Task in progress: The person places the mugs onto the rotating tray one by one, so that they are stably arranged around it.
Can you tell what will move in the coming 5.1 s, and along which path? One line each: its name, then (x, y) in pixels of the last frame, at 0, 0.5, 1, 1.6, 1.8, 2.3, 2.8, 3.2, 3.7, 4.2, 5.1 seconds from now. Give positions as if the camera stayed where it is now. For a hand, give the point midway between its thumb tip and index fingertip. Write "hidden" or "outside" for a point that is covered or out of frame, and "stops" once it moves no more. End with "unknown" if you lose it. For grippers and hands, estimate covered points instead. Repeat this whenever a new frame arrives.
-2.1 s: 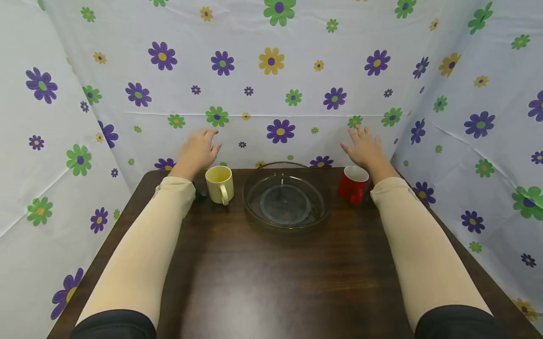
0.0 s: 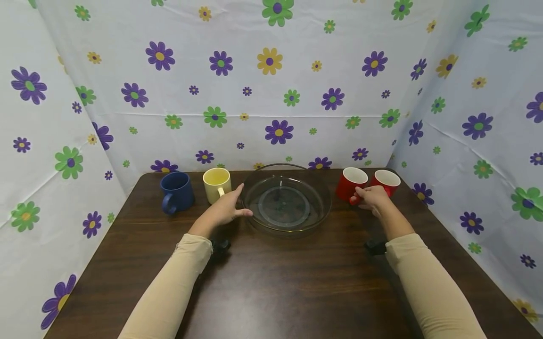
red mug with white interior: (352, 185) (352, 184) (352, 185) (351, 185) (351, 183) (351, 179) (355, 174) (357, 172) (357, 169) (358, 166) (360, 163)
right hand: (356, 193) (357, 193) (360, 193) (362, 192) (362, 190) (362, 186) (367, 181) (368, 179) (370, 176) (369, 173) (373, 169)

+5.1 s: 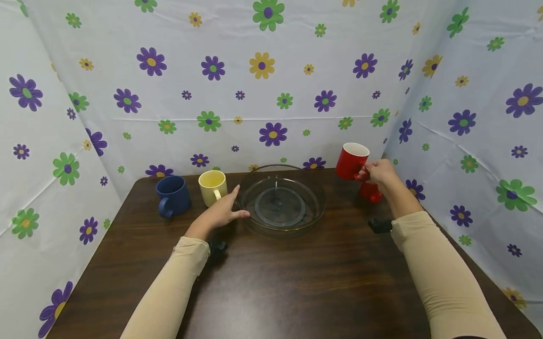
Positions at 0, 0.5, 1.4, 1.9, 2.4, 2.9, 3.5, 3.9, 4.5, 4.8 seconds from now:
red mug with white interior: (352, 162) (353, 159) (349, 157) (344, 158) (344, 158) (341, 159) (334, 160) (332, 161) (328, 160) (325, 160)
right hand: (365, 168) (366, 164) (362, 163) (358, 164) (356, 164) (354, 165) (348, 167) (345, 167) (342, 166) (339, 166)

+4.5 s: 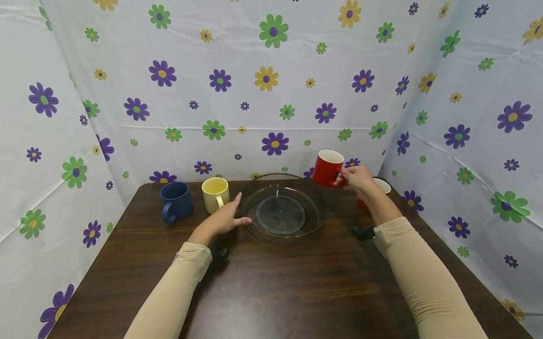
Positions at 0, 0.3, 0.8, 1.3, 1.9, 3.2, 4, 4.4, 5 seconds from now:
red mug with white interior: (327, 169) (325, 168) (320, 169) (314, 170) (305, 171) (275, 186) stops
right hand: (341, 174) (339, 174) (334, 175) (328, 175) (318, 176) (289, 189) (292, 187) (291, 183) (291, 180)

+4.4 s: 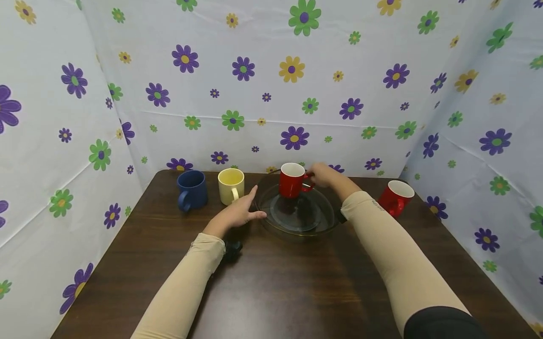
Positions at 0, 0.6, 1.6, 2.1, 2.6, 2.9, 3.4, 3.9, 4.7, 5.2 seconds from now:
right hand: (309, 180) (309, 177) (349, 169) (359, 173) (372, 179) (380, 183) (390, 188) (398, 193) (411, 200) (405, 205)

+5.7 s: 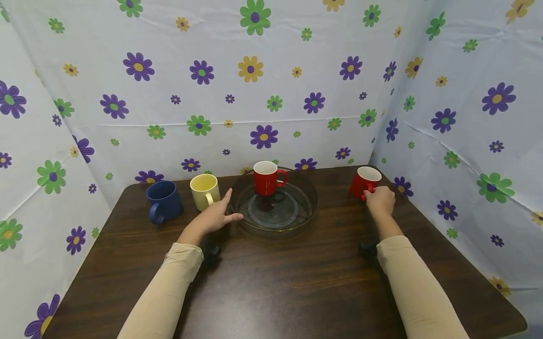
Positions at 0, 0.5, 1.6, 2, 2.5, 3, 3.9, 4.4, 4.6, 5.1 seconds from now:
red mug with white interior: (366, 183) (363, 182) (363, 182) (360, 180) (354, 178) (351, 176) (340, 171) (334, 169) (330, 169) (324, 169)
right hand: (370, 192) (375, 192) (377, 190) (375, 187) (369, 185) (364, 182) (354, 177) (347, 175) (345, 174) (339, 174)

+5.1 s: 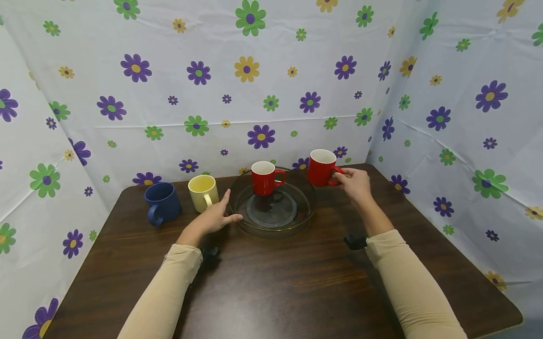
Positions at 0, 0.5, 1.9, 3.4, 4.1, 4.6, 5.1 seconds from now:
red mug with white interior: (322, 168) (315, 170) (291, 181) (286, 187) stops
right hand: (336, 173) (329, 174) (305, 185) (290, 199) stops

